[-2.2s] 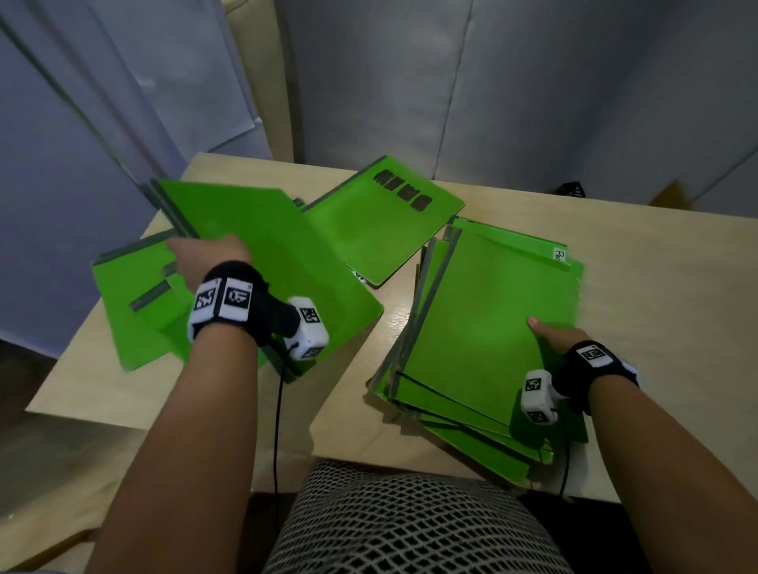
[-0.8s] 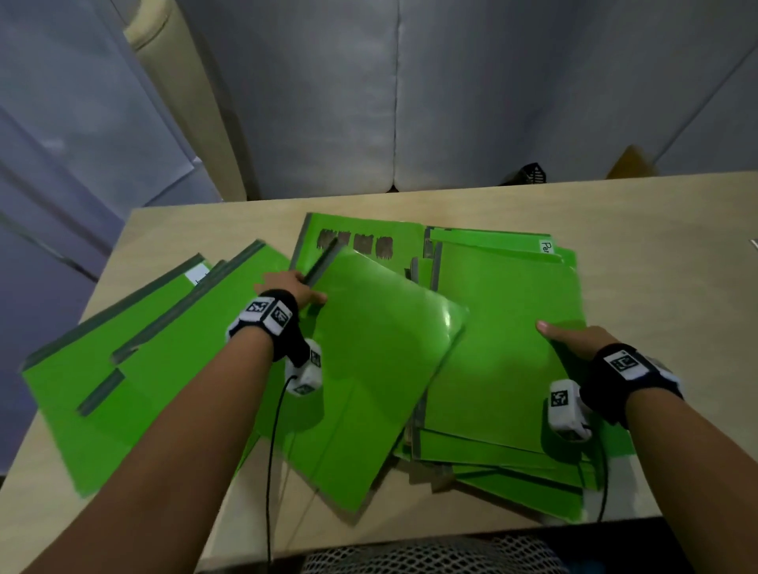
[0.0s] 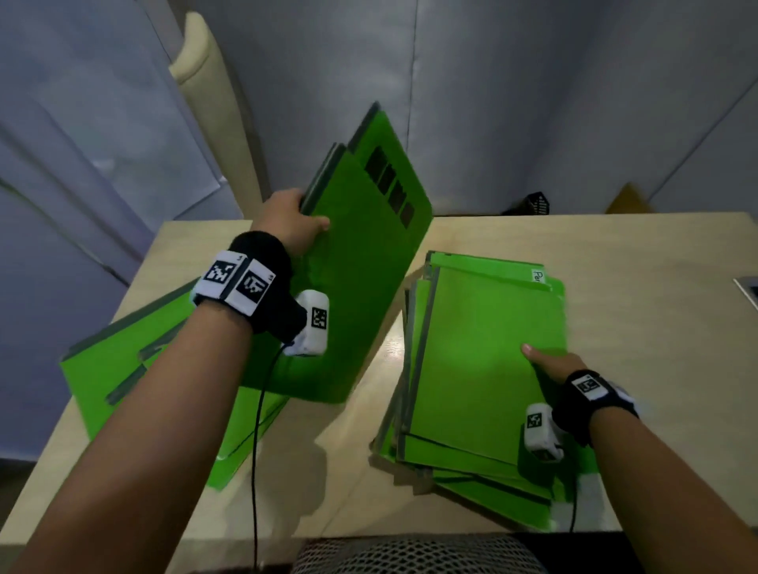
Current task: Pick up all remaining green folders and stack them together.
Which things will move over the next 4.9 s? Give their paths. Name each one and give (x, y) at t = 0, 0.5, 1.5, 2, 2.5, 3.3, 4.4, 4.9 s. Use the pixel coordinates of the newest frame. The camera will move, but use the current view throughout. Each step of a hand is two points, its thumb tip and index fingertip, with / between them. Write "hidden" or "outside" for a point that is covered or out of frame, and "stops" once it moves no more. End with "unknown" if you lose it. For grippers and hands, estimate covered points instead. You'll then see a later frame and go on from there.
plain green folder: (326, 284) (446, 388) (460, 408) stops
green folder with blacked-out marks: (388, 189) (438, 273) (463, 289) stops
green folder labeled SECURITY: (237, 420) (237, 420) (253, 348) (302, 350) (296, 356) (307, 370) (325, 344) (314, 382)
green folder labeled H: hidden hidden (180, 334) (180, 334) (231, 304) (281, 468) (276, 449) (245, 337)
green folder with gray spine: (128, 385) (128, 385) (128, 385) (128, 385) (214, 462) (282, 497) (266, 487) (292, 503)
left hand: (328, 216)/(317, 210) (389, 330)/(368, 318) (315, 396)/(274, 341) (265, 333)/(217, 308) (243, 365)/(196, 319) (253, 383)/(217, 357) (256, 347)/(240, 326) (242, 404)/(199, 387)
right hand: (517, 348)/(545, 363) (555, 324)/(558, 350) (508, 354)/(545, 370) (486, 355)/(524, 373) (491, 361)/(522, 384) (488, 353)/(515, 372) (485, 357)/(523, 368) (487, 357)/(520, 368)

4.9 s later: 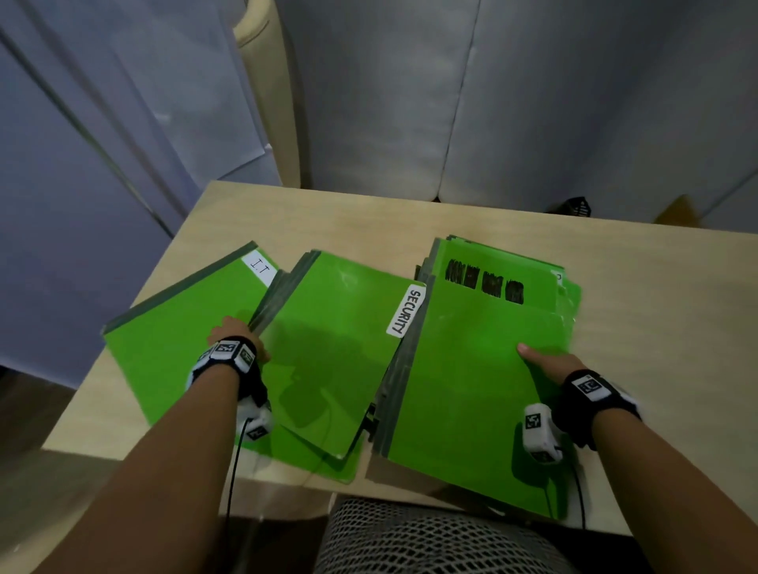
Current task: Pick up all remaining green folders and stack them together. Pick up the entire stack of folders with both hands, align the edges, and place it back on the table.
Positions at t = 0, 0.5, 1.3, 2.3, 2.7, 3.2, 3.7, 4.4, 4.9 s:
green folder labeled SECURITY: (338, 349) (329, 290) (471, 335) (478, 335) (478, 335) (478, 335) (478, 335) (591, 260) hidden
green folder labeled H: (281, 296) (301, 399) (441, 421) (447, 425) (447, 425) hidden hidden hidden hidden
green folder with gray spine: (308, 456) (283, 408) (440, 445) (446, 449) (446, 449) hidden hidden hidden hidden
green folder labeled I.T: (178, 337) (178, 337) (178, 337) (277, 339) (307, 308) (471, 262) (564, 336) (633, 254) (704, 163)
stack of green folders: (480, 376) (480, 376) (480, 376) (480, 376) (480, 376) (480, 376) (477, 364) (493, 309) (534, 191)
left hand: (270, 359)/(232, 338) (256, 289)/(236, 273) (414, 347)/(382, 324) (250, 336)/(204, 307) (288, 305)/(254, 296) (399, 262)/(377, 252) (439, 320)/(399, 325) (459, 292)/(456, 298) (460, 244)/(454, 215)
right hand: (512, 349)/(543, 365) (516, 346)/(545, 366) (505, 339)/(539, 364) (504, 345)/(537, 373) (509, 342)/(536, 371) (511, 343)/(533, 361) (517, 336)/(547, 360) (541, 293)/(562, 312) (581, 242)/(643, 234)

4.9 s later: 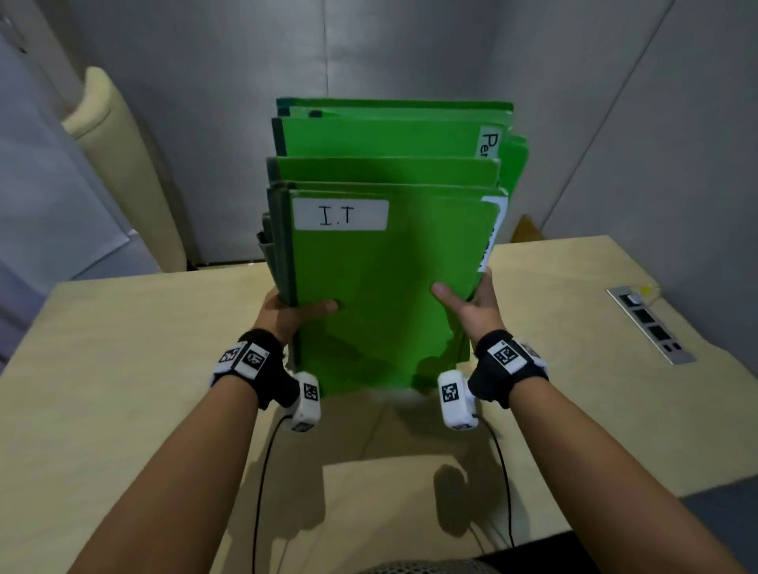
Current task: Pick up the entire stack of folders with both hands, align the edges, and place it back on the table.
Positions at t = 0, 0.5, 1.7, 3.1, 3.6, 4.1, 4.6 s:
green folder labeled I.T: (381, 288) (371, 343) (379, 372) (377, 369) (380, 368) (375, 372) (378, 348)
stack of green folders: (385, 249) (383, 283) (391, 302) (388, 297) (388, 296) (389, 297) (387, 285)
left hand: (335, 307)/(323, 280) (322, 303)/(319, 277) (300, 263)/(310, 259) (290, 229)/(318, 239) (238, 238)/(312, 247) (278, 295)/(323, 274) (324, 373)/(308, 314)
right hand: (436, 283)/(484, 265) (450, 287)/(453, 280) (470, 244)/(475, 242) (493, 215)/(486, 219) (499, 246)/(475, 247) (425, 323)/(459, 291) (420, 347)/(456, 308)

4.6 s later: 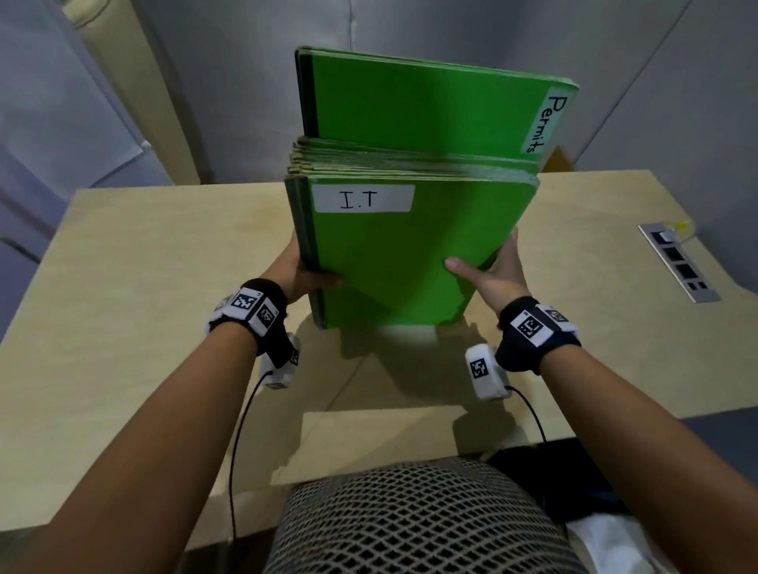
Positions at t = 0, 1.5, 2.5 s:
green folder labeled I.T: (403, 249) (411, 218) (502, 249)
stack of green folders: (412, 195) (414, 184) (498, 246)
left hand: (344, 280)/(329, 224) (358, 263)/(332, 224) (481, 258)/(468, 262)
right hand: (443, 259)/(482, 222) (454, 266)/(474, 249) (548, 261)/(563, 265)

